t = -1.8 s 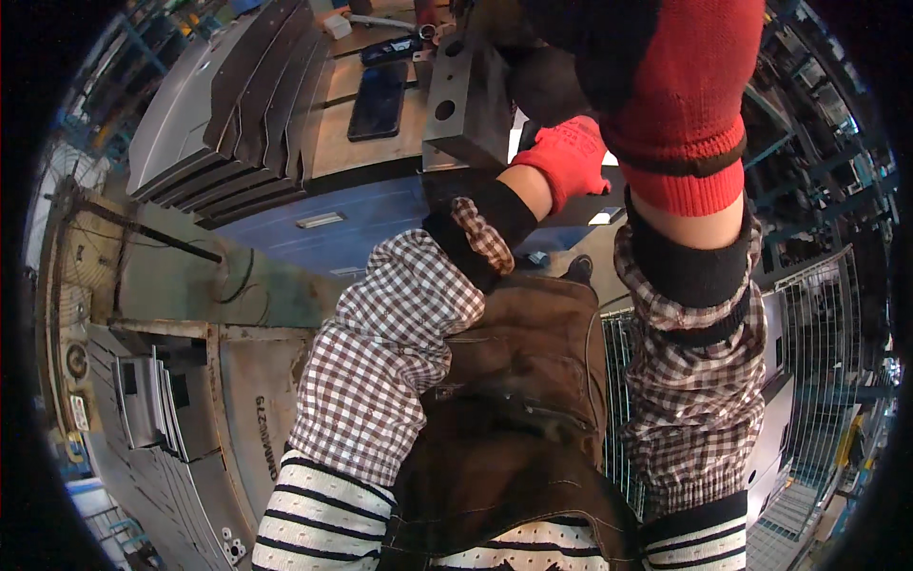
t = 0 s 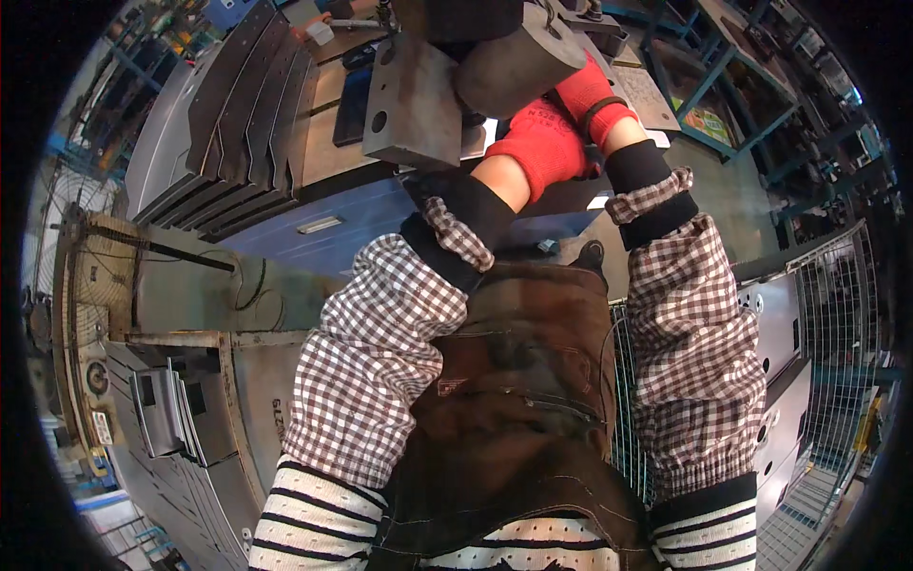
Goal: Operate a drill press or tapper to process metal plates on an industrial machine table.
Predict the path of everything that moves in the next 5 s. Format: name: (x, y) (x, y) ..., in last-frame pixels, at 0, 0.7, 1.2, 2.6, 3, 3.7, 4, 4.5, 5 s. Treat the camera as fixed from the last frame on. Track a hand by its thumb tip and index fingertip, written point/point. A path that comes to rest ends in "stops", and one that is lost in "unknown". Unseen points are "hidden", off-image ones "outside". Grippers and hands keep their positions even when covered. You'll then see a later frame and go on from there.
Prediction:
tapping arm head with spindle and handle: (464, 54) (464, 54) (464, 54) (457, 33) (452, 35) outside outside stops
left hand: (588, 164)/(576, 127) (585, 162)/(573, 129) (585, 162)/(575, 128) (593, 170)/(586, 126) (592, 168)/(586, 124) (590, 170)/(571, 121) (587, 168)/(566, 125) (581, 181)/(572, 128) (485, 251)/(484, 201)

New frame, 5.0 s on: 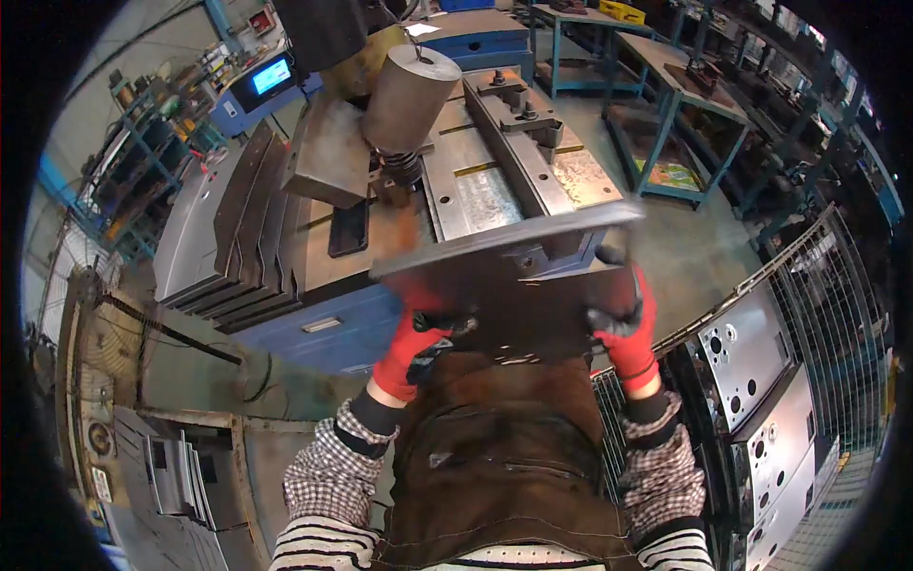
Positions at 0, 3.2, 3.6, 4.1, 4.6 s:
flanged metal plate with holes: (511, 283) (529, 275) (516, 284) stops
tapping arm head with spindle and handle: (364, 83) hidden (410, 145) (403, 147) (404, 158)
left hand: (456, 335)/(454, 294) (528, 261)/(515, 219) (531, 256)/(515, 213) stops

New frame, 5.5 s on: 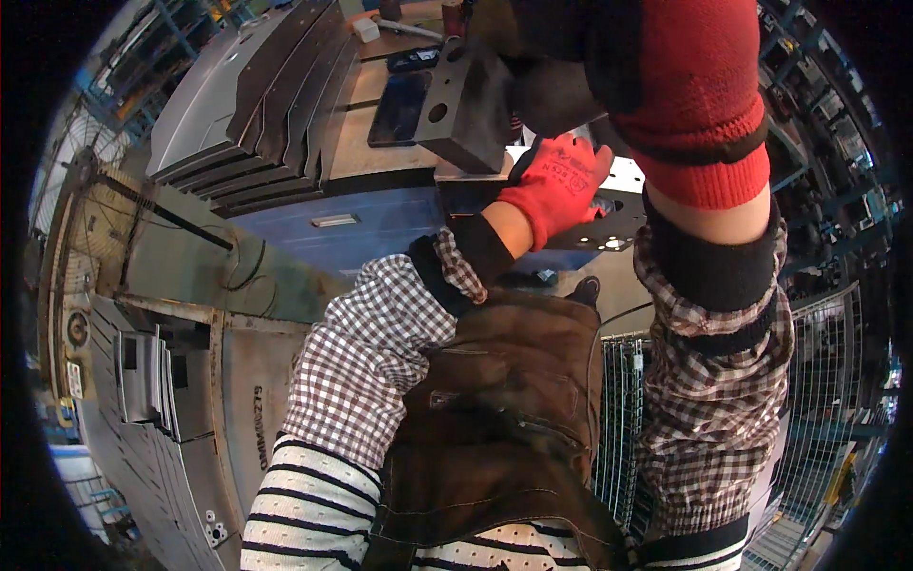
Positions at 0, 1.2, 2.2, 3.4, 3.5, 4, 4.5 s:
flanged metal plate with holes: (568, 236) (563, 238) (558, 237) (596, 229) (592, 226) (590, 229) (581, 234)
tapping arm head with spindle and handle: (514, 54) (527, 75) (525, 80) (526, 72) stops
right hand: outside outside outside (517, 391)/(517, 373) (505, 405)/(503, 389) (525, 406)/(515, 393) (545, 393)/(527, 380)

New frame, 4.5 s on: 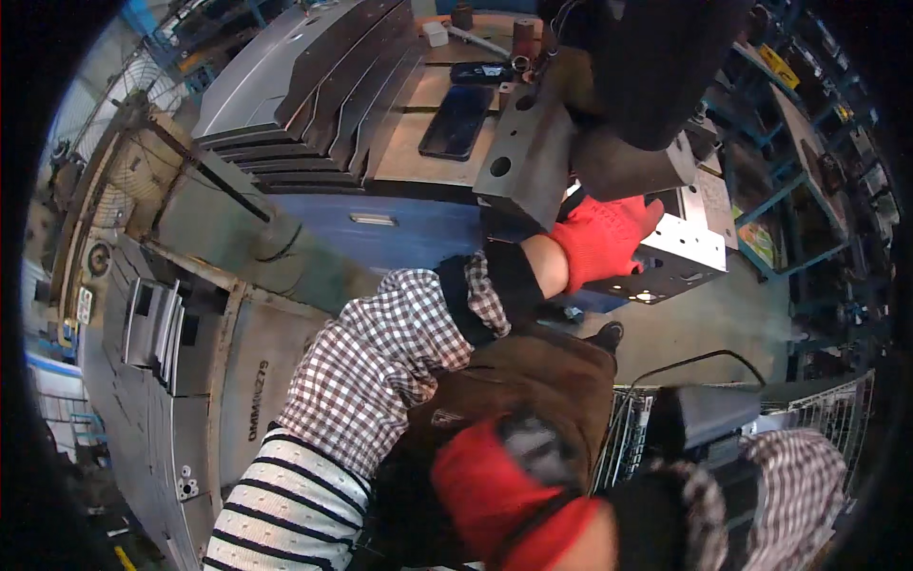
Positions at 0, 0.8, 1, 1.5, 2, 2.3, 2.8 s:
left hand: (640, 260)/(652, 212) (638, 258)/(648, 213) (639, 259)/(645, 213) (633, 264)/(642, 212) (634, 267)/(631, 223) (633, 270)/(615, 231) (640, 264)/(629, 218)

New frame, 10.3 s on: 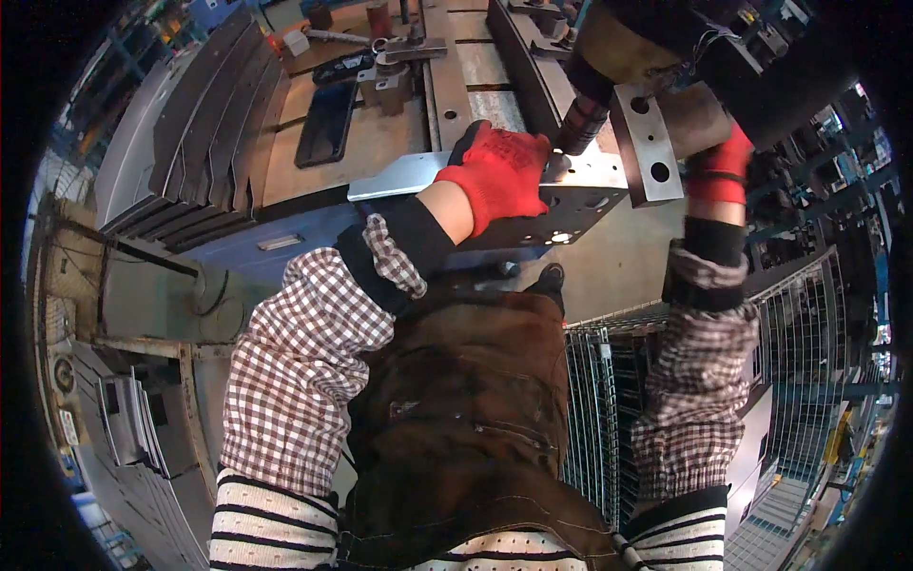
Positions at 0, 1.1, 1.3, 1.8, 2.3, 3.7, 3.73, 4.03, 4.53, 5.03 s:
tapping arm head with spindle and handle: (645, 57) (645, 57) (645, 57) (645, 57) (645, 57) (631, 46) (629, 45) (630, 41) (654, 9) outside

